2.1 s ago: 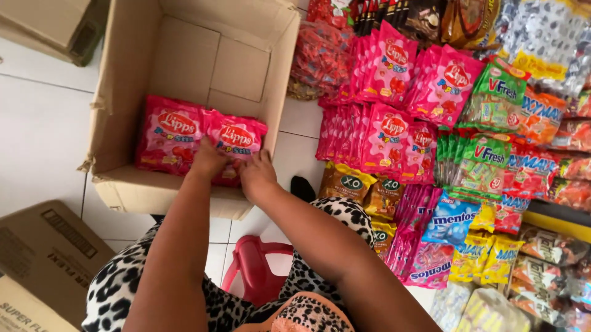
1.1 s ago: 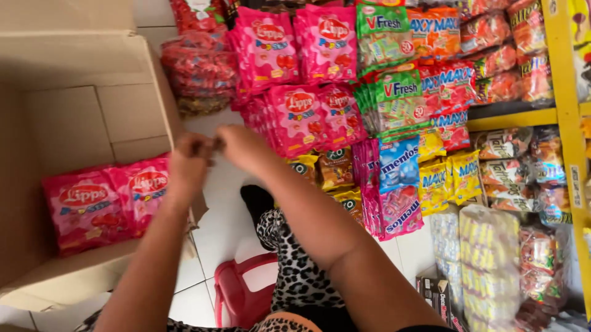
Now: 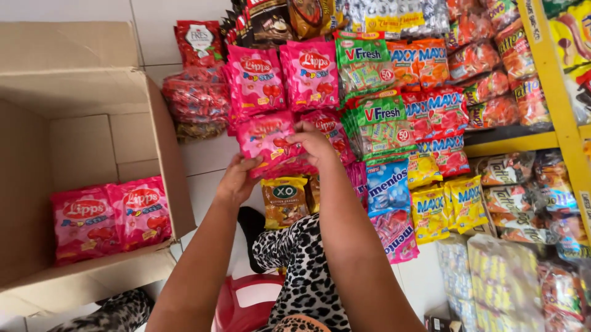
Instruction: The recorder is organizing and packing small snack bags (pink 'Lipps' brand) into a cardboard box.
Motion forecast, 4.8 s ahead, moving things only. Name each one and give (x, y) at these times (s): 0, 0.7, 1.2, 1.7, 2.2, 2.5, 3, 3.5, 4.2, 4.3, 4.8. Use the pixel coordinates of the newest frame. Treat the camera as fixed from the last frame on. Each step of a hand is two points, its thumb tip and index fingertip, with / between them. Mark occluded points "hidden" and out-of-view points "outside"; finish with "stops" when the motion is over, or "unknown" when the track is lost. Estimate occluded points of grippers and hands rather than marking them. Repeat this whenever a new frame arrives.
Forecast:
pink Lipps candy bag: (270, 143) (200, 159) (189, 164) (184, 160) (128, 166) (128, 173) hidden hidden hidden hidden hidden
pink Lipps candy bag: hidden (279, 131) (277, 121) (234, 120) (171, 153) (181, 156) (111, 175) (91, 169) (141, 122) (151, 127) (155, 136)
left hand: (259, 158)/(253, 149) (190, 162)/(186, 148) (166, 155)/(172, 146) (157, 152)/(178, 145) (143, 167)/(142, 149) (122, 168)/(129, 151) (47, 195)/(76, 167) (47, 176)/(55, 167) (130, 138)/(118, 123) (142, 144)/(127, 128) (140, 153)/(126, 145)
right hand: (290, 140)/(292, 132) (264, 157)/(277, 138) (275, 146)/(277, 132) (249, 143)/(243, 123) (179, 182)/(167, 160) (185, 160)/(192, 131) (133, 170)/(133, 137) (113, 151)/(120, 126) (142, 130)/(143, 98) (152, 135)/(156, 105) (163, 150)/(161, 146)

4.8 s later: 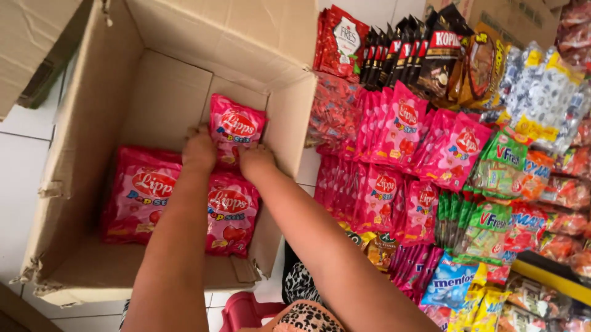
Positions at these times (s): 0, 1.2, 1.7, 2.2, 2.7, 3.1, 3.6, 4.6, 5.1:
pink Lipps candy bag: (235, 129) (221, 145) stops
pink Lipps candy bag: (422, 210) (422, 210) (412, 230) (415, 236) (408, 244) (405, 240) (393, 236) hidden hidden
pink Lipps candy bag: hidden hidden hidden hidden (446, 253) (408, 226) (406, 221) (438, 251) (358, 206)
left hand: (213, 141)/(202, 125) (395, 231)/(390, 235) (399, 246)/(395, 236) (407, 247)/(397, 240) (411, 248)/(408, 237) (408, 247)/(407, 231) (400, 237)/(394, 226) (428, 250)/(421, 232) (348, 225)/(343, 189)
right hand: (245, 155)/(241, 147) (370, 241)/(369, 237) (393, 246)/(390, 245) (401, 256)/(404, 249) (395, 269)/(392, 255) (384, 238)/(382, 241) (399, 229)/(396, 224) (429, 281)/(442, 262) (395, 237)/(412, 199)

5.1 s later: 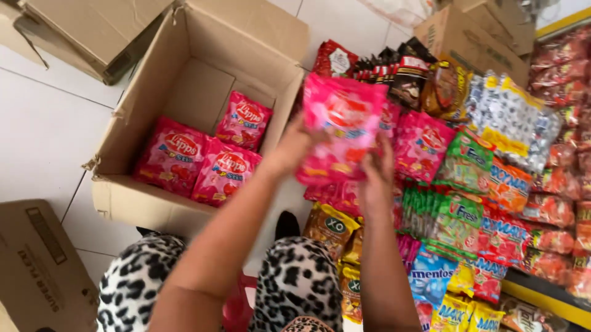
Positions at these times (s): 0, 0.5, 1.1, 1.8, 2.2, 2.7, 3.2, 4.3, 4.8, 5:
pink Lipps candy bag: (340, 129) (232, 94) (249, 112) (233, 119) stops
pink Lipps candy bag: (354, 182) (354, 182) (354, 182) (354, 182) (354, 182) (345, 187) (347, 189) (363, 196) stops
pink Lipps candy bag: hidden (382, 200) (382, 200) (382, 200) (382, 200) (382, 200) (382, 200) (373, 205) (389, 208) (394, 208)
left hand: (330, 133)/(328, 113) (226, 93)/(215, 88) (240, 131)/(230, 98) (290, 111)/(288, 105) (380, 181)/(378, 183) (350, 190)/(349, 189) (343, 194)/(332, 189) (360, 193)/(362, 184) (358, 190)/(359, 185) (363, 190)/(364, 187)
right hand: (368, 156)/(383, 134) (250, 117)/(246, 94) (252, 136)/(252, 131) (285, 146)/(287, 138) (344, 196)/(351, 189) (339, 215)/(336, 213) (352, 208)/(347, 205) (372, 225)/(372, 225) (385, 236)/(392, 227) (386, 242)/(401, 227)

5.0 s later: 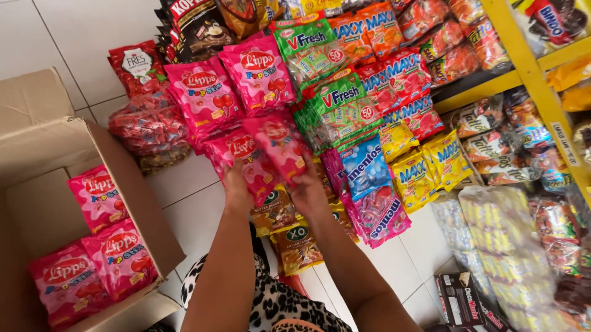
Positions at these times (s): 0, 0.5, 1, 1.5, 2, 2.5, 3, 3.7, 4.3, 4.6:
pink Lipps candy bag: (280, 145) (247, 144) (174, 144) outside (18, 282) (59, 277) (57, 287) (45, 276) stops
left hand: (238, 158)/(240, 152) (238, 152)/(234, 146) (122, 191)/(124, 166) outside outside (31, 306)/(8, 299) (36, 308)/(9, 304) (40, 235)/(27, 227) (90, 205)/(78, 196) (146, 211)/(135, 206)
right hand: (296, 179)/(303, 152) (261, 186)/(277, 149) (214, 162)/(205, 132) (18, 281)/(13, 236) (34, 302)/outside (72, 298)/(48, 288) (83, 314)/(82, 307) (113, 287)/(113, 286) (141, 278)/(123, 289) (126, 272)/(110, 271)

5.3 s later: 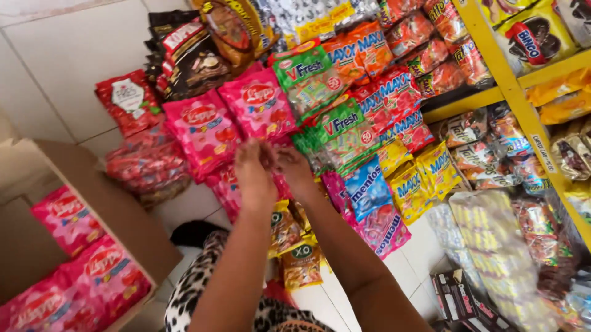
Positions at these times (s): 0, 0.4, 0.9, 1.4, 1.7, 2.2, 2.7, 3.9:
pink Lipps candy bag: (260, 105) (258, 109) (269, 129) (261, 165) (253, 170) (251, 172) hidden hidden
pink Lipps candy bag: (267, 160) (267, 160) (277, 163) (285, 166) (290, 168) (288, 163) (234, 177) (7, 237)
left hand: (255, 143)/(262, 150) (251, 142)/(244, 135) (253, 143)/(242, 142) (259, 166)/(254, 155) (252, 173)/(244, 160) (238, 165)/(243, 163) (214, 180)/(212, 166) outside
right hand: (275, 158)/(274, 152) (281, 130)/(292, 125) (289, 145)/(293, 139) (296, 194)/(295, 178) (287, 200)/(292, 180) (300, 190)/(300, 179) (262, 209)/(259, 188) (37, 251)/outside

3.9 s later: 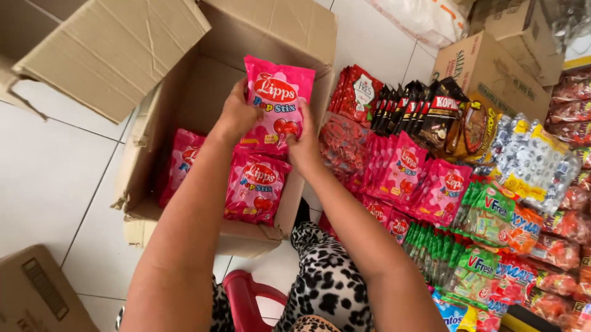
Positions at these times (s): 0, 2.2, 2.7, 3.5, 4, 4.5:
pink Lipps candy bag: (275, 105) (280, 120) (310, 117) stops
pink Lipps candy bag: (445, 191) (445, 191) (445, 191) (445, 191) (445, 179) (439, 177)
left hand: (263, 112)/(251, 83) (167, 154)/(172, 138) (400, 163)/(405, 157) (386, 163)/(379, 159) (398, 168)/(395, 159) (404, 160)/(405, 164)
right hand: (288, 133)/(302, 99) (288, 148)/(273, 126) (369, 155)/(375, 145) (401, 186)/(412, 183) (428, 196)/(448, 189) (432, 196)/(447, 190)

